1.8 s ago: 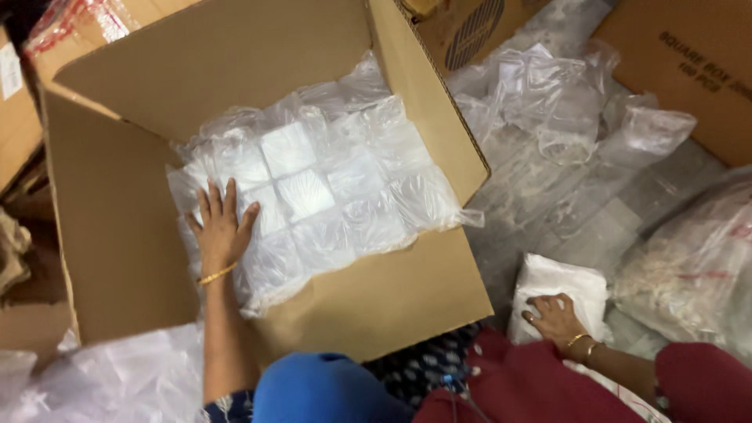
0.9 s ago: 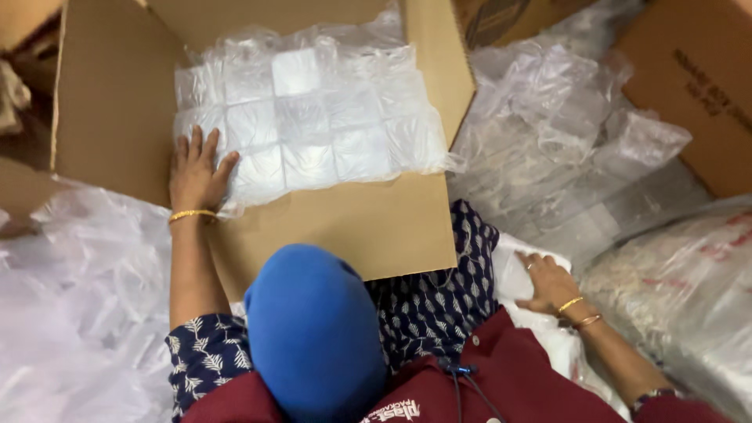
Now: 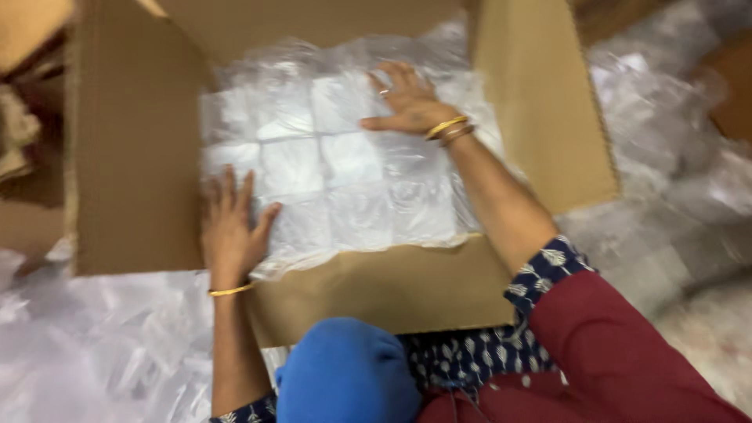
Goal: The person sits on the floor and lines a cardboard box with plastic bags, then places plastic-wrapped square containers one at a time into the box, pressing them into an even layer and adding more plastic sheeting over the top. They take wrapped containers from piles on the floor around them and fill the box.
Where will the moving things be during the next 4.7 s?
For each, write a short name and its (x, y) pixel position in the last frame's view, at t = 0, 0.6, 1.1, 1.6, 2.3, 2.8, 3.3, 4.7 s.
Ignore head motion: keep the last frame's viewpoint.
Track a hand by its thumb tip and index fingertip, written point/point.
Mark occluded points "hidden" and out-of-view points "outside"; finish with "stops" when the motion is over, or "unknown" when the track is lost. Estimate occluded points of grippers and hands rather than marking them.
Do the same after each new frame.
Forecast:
plastic-wrapped square container: hidden hidden hidden hidden (543, 370) hidden hidden (224, 73)
plastic-wrapped square container: (735, 186) (730, 181) (679, 176) (678, 154) (604, 422) (434, 29) (447, 59) (439, 54)
left hand: (276, 208)/(248, 175) (227, 211)/(204, 188) (228, 210)/(201, 185) (240, 225)/(215, 190) (488, 420)/(600, 310) unknown
right hand: (365, 131)/(370, 76) (655, 184)/(723, 149) (648, 189)/(691, 159) (640, 165)/(701, 149) (586, 366)/(563, 298) (465, 54)/(476, 9) (417, 68)/(452, 51) (572, 144)/(619, 100)

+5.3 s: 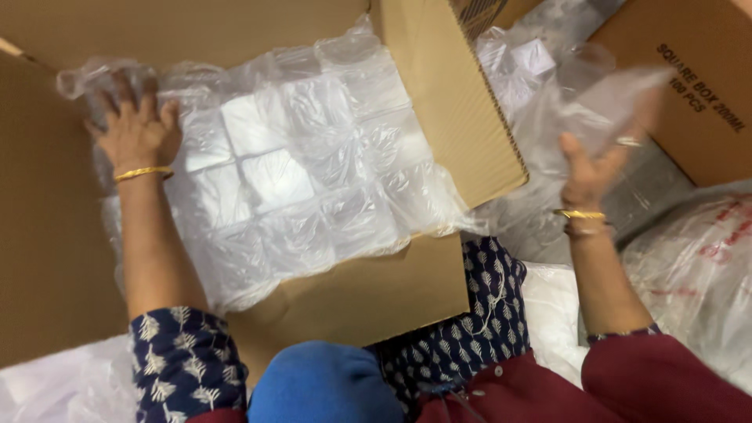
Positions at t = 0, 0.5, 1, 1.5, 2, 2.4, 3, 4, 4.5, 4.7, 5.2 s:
plastic-wrapped square container: (599, 115) (237, 49) (191, 77) stops
plastic-wrapped square container: hidden hidden hidden hidden (504, 100) (499, 92) (561, 68) (319, 77) (290, 65) (266, 49) (257, 58)
plastic-wrapped square container: hidden hidden hidden hidden hidden hidden (629, 121) (315, 191) (309, 162) (306, 159) (256, 147)
left hand: (177, 98)/(151, 67) (186, 96)/(152, 63) (176, 75)/(158, 42) (170, 88)/(155, 47) (154, 114)/(122, 87) (152, 121)/(118, 94) (158, 112)/(125, 91) (290, 198)/(272, 144) (294, 188)/(273, 143) (292, 187)/(269, 143) (253, 168)/(206, 134)
right hand: (565, 136)/(642, 97) (261, 72)/(195, 7) (195, 115)/(171, 56) (265, 233)/(244, 180) (517, 114)/(535, 84) (454, 97)/(457, 76) (569, 163)/(649, 162) (327, 109)/(339, 69) (262, 44)/(280, 35) (258, 26)/(279, 11) (279, 141)/(257, 70)

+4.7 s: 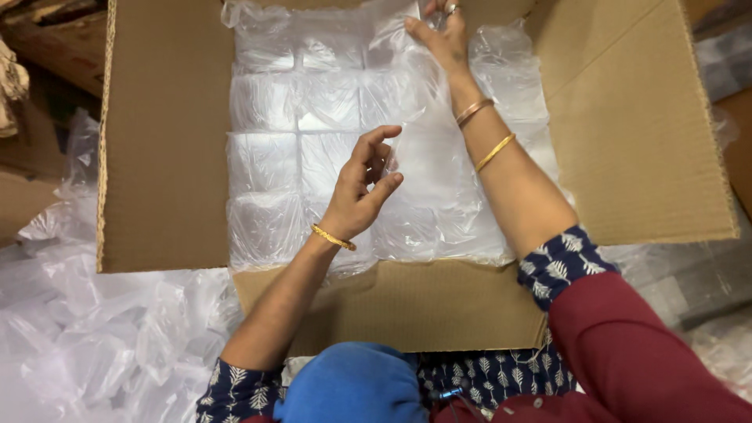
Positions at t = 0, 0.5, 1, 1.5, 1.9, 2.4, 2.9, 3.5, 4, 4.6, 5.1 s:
plastic-wrapped square container: (423, 153) (373, 128) (360, 126) (351, 130) (348, 128) (375, 129) (379, 129) (398, 138) (397, 151) (390, 152) (468, 2)
left hand: (399, 177)/(394, 128) (361, 147)/(329, 103) (356, 125)/(307, 82) (333, 120)/(300, 81) (327, 118)/(305, 92) (360, 128)/(335, 78) (374, 144)/(343, 88) (409, 165)/(371, 92) (407, 171)/(377, 118) (389, 190)/(362, 121) (388, 153)/(348, 122)
right hand: (401, 10)/outside (400, 128)/(397, 53) (350, 175)/(372, 82) (344, 173)/(366, 88) (339, 172)/(364, 85) (347, 170)/(354, 95) (388, 110)/(393, 99) (396, 90)/(390, 98) (384, 138)/(370, 104) (393, 132)/(360, 110) (444, 58)/(427, 0)

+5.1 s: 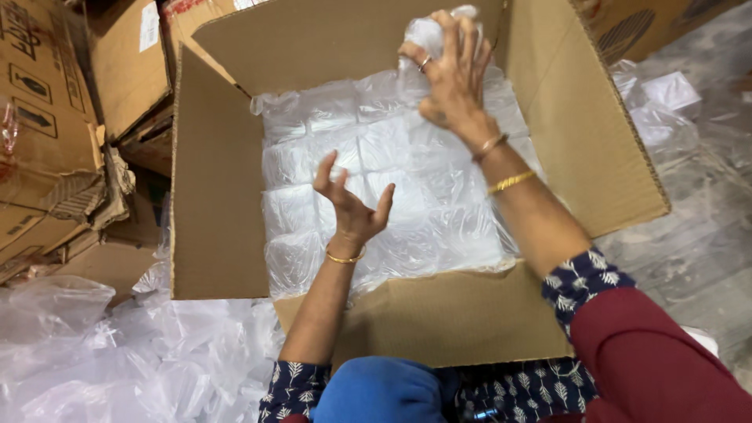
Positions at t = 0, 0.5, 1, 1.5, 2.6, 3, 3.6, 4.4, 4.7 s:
plastic-wrapped square container: (432, 53) (432, 83) (434, 79) (429, 87) stops
plastic-wrapped square container: hidden hidden hidden hidden (689, 207) (592, 245) (501, 39) (488, 72) (488, 72)
left hand: (391, 186)/(345, 168) (388, 181)/(356, 163) (381, 171)/(355, 142) (369, 187)/(357, 157) (407, 198)/(393, 171) (503, 269)/(516, 203) (448, 48)/(448, 26) (458, 85)/(448, 76) (460, 91)/(450, 79)
right hand: (433, 96)/(405, 57) (417, 78)/(415, 43) (403, 102)/(408, 68) (584, 290)/(619, 274) (642, 224)/(684, 204) (502, 287)/(509, 279) (445, 264)/(448, 228) (449, 269)/(450, 229) (446, 271)/(449, 229)

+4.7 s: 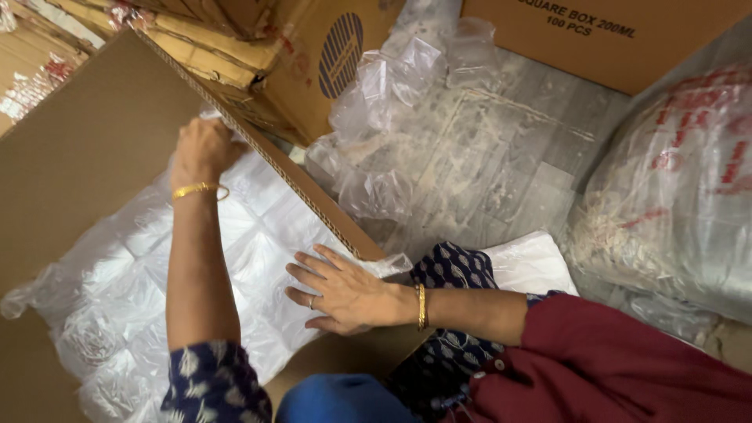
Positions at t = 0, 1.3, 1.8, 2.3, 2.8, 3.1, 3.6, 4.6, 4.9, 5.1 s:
plastic-wrapped square container: hidden hidden hidden hidden hidden hidden (478, 130) (521, 168) (217, 174) (216, 120)
left hand: (242, 146)/(226, 141) (257, 183)/(229, 150) (272, 197)/(237, 161) (284, 182)/(259, 145) (299, 161)/(268, 134) (301, 154)/(269, 126) (293, 152)/(280, 132) (166, 245)/(127, 235) (127, 262)/(111, 258) (130, 263)/(115, 258)
right hand: (310, 329)/(291, 290) (495, 188)/(502, 165) (461, 111)/(470, 56) (453, 77)/(460, 18) (463, 82)/(463, 24) (465, 95)/(473, 32) (465, 160)/(477, 104) (459, 202)/(512, 121) (284, 213)/(197, 183) (237, 171)/(192, 111)

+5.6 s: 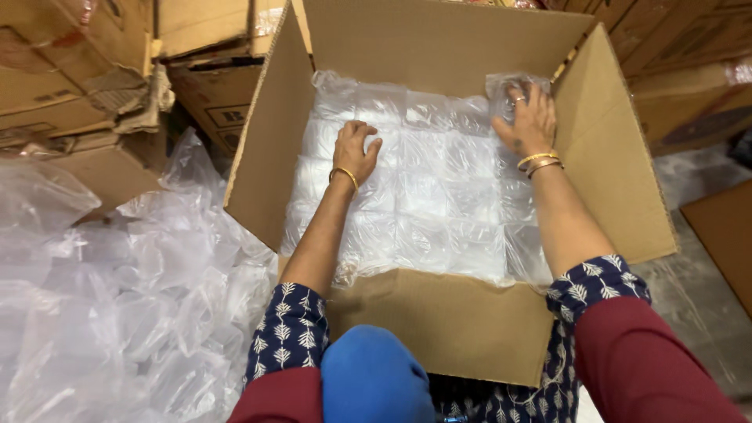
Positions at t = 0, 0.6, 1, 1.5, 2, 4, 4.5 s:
left hand: (386, 134)/(381, 123) (379, 118)/(373, 103) outside unknown
right hand: (487, 118)/(502, 81) (488, 124)/(521, 88) (488, 132)/(520, 95) stops

